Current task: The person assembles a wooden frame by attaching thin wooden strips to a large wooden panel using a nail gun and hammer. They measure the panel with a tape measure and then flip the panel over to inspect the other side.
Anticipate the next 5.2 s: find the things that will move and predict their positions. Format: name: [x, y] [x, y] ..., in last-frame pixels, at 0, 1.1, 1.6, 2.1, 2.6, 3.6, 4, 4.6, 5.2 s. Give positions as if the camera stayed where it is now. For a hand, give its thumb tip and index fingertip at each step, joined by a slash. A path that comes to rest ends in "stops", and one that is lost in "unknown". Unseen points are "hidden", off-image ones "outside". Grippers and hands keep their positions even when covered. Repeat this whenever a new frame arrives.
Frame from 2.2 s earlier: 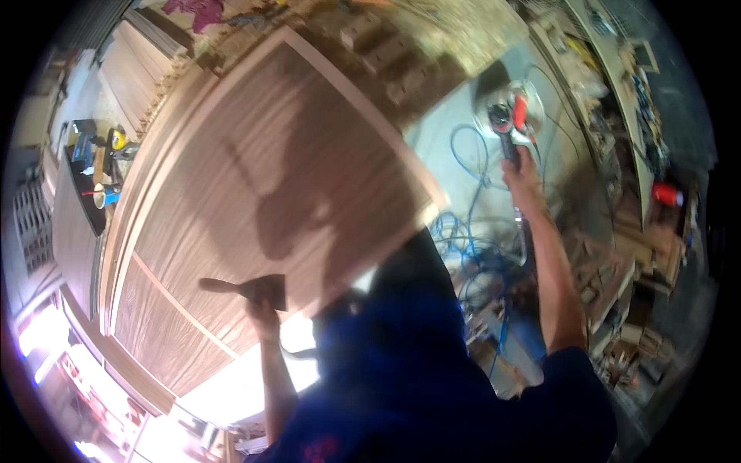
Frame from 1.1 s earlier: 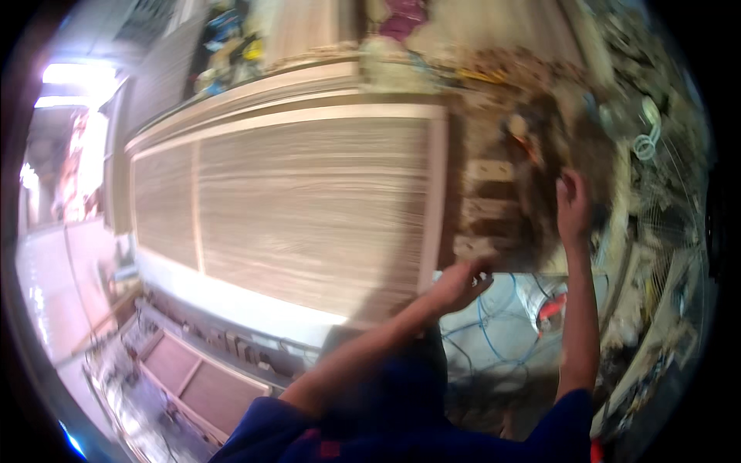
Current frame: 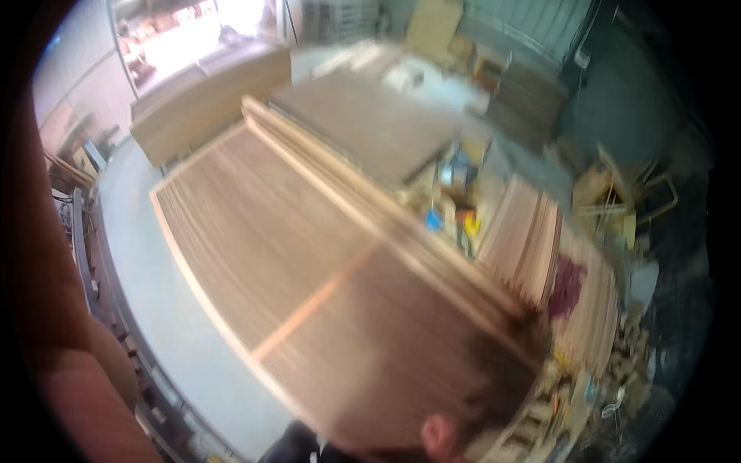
yellow tape measure: [471, 225] [505, 263] [334, 383] [301, 407] [301, 336] [302, 342] [356, 443] outside outside
left hand: [504, 289]/[585, 142] [343, 308]/[338, 280] [319, 378]/[319, 381] [197, 206]/[202, 215] [276, 247]/[279, 259] [263, 251]/[269, 262] [229, 317]/[229, 328] outside outside
right hand: [428, 426]/[430, 424] [518, 265]/[512, 258] [317, 380]/[324, 382] [351, 436]/[360, 434] [301, 325]/[302, 332] [299, 334]/[301, 342] [354, 435]/[354, 437] outside outside

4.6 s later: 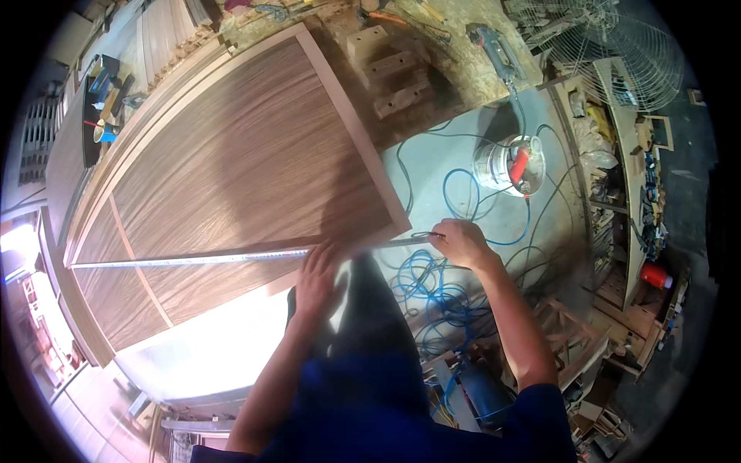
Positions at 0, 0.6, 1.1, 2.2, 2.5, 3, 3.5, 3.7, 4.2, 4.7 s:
yellow tape measure: [449, 238] [444, 228] [444, 229] [287, 269] [199, 275] [152, 248] [147, 226] [141, 221] [146, 221] [267, 112]
left hand: [344, 273]/[345, 248] [368, 263]/[372, 232] [365, 265]/[372, 234] [142, 312]/[147, 300] [135, 331]/[138, 324] [135, 330]/[139, 329] [136, 320]/[142, 321] [136, 321]/[142, 320] [135, 321]/[140, 318] [172, 302]/[178, 303]
right hand: [432, 236]/[440, 239] [431, 226]/[439, 229] [431, 228]/[441, 233] [313, 248]/[322, 245] [228, 255]/[237, 247] [201, 213]/[206, 207] [203, 184]/[207, 179] [194, 184]/[198, 178] [184, 198]/[188, 189] [255, 118]/[267, 113]

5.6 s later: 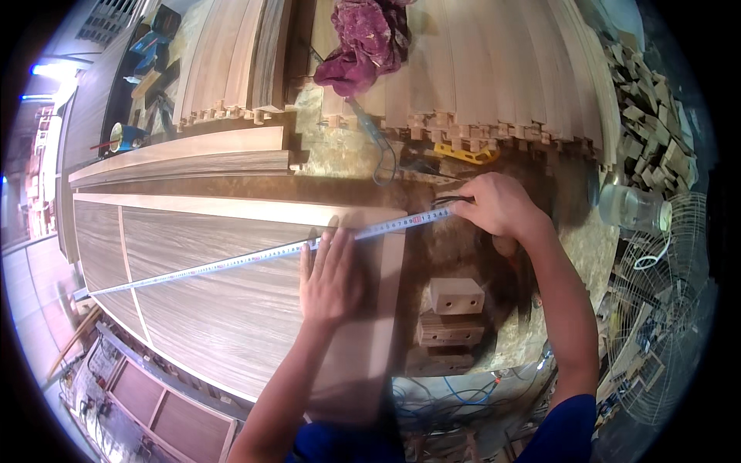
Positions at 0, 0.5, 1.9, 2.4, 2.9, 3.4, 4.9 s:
yellow tape measure: [469, 206] [469, 206] [469, 206] [471, 205] [470, 205] [470, 205] [441, 220]
right hand: [458, 208]/[468, 205] [456, 207]/[472, 205] [458, 208]/[477, 209] [460, 207]/[480, 209] [460, 207]/[477, 208] [459, 207]/[478, 209] [422, 226]/[443, 220]

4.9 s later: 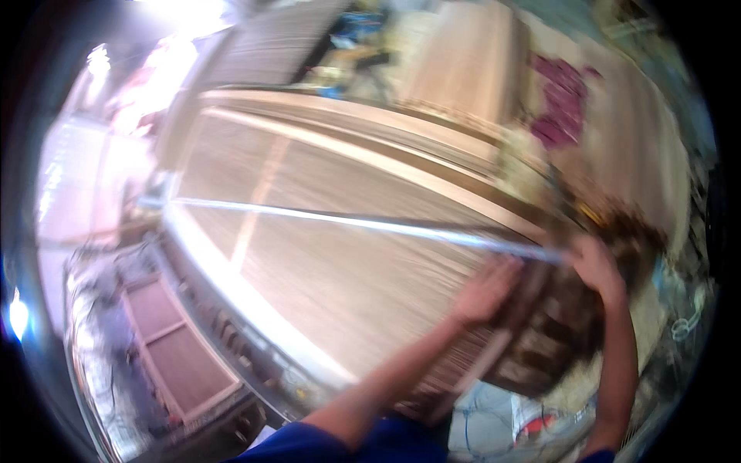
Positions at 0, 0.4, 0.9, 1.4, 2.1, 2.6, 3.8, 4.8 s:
yellow tape measure: [578, 256] [444, 353] [357, 422] [403, 407] [416, 375] [431, 370] [445, 359] [444, 358]
left hand: [499, 295]/[515, 267] [321, 314]/[340, 303] [233, 306]/[244, 305] [223, 462]/outside unknown
right hand: [567, 255]/[577, 257] [435, 349]/[451, 350] [361, 411]/[373, 417] [400, 398]/[401, 403] [411, 365]/[416, 371] [422, 357]/[425, 364] [435, 347]/[438, 354] [435, 346]/[438, 353]

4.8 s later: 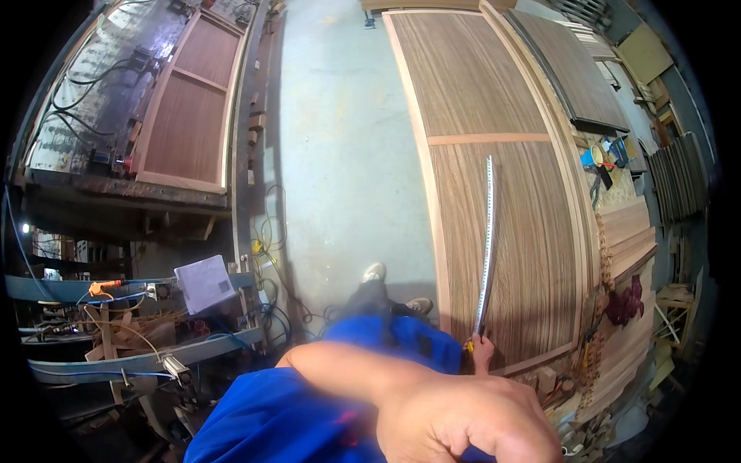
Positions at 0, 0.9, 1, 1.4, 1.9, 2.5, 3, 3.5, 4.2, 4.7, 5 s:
left hand: outside outside outside outside outside outside outside/[461, 458] outside outside outside outside

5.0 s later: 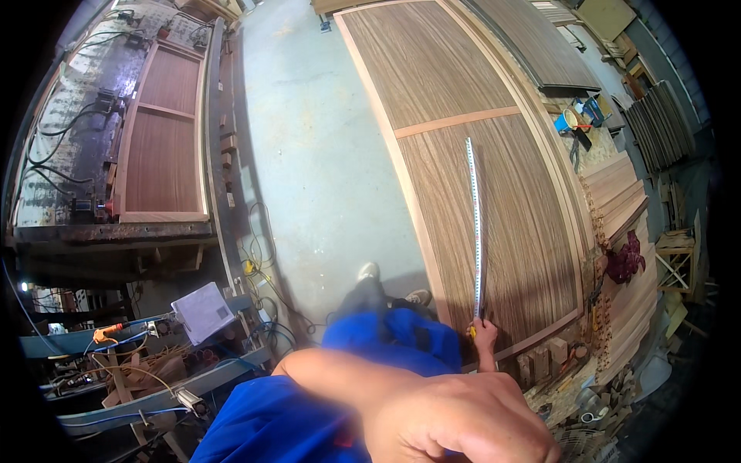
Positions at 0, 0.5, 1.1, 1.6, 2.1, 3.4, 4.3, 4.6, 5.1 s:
yellow tape measure: [474, 331] [474, 332] [469, 324] [484, 331] [559, 364] hidden hidden hidden hidden
left hand: outside outside outside/[428, 459] [382, 215]/[373, 240] [341, 272]/[336, 278] [295, 183]/[295, 190] [246, 81]/[248, 87] [232, 47]/[233, 51] [235, 35]/[237, 38]
right hand: [477, 317]/[471, 323] [477, 318]/[472, 324] [472, 309]/[467, 316] [508, 328]/[495, 324] [571, 360]/[568, 369] [356, 156]/[354, 155] [296, 29]/[300, 32] [308, 18]/[312, 19] outside

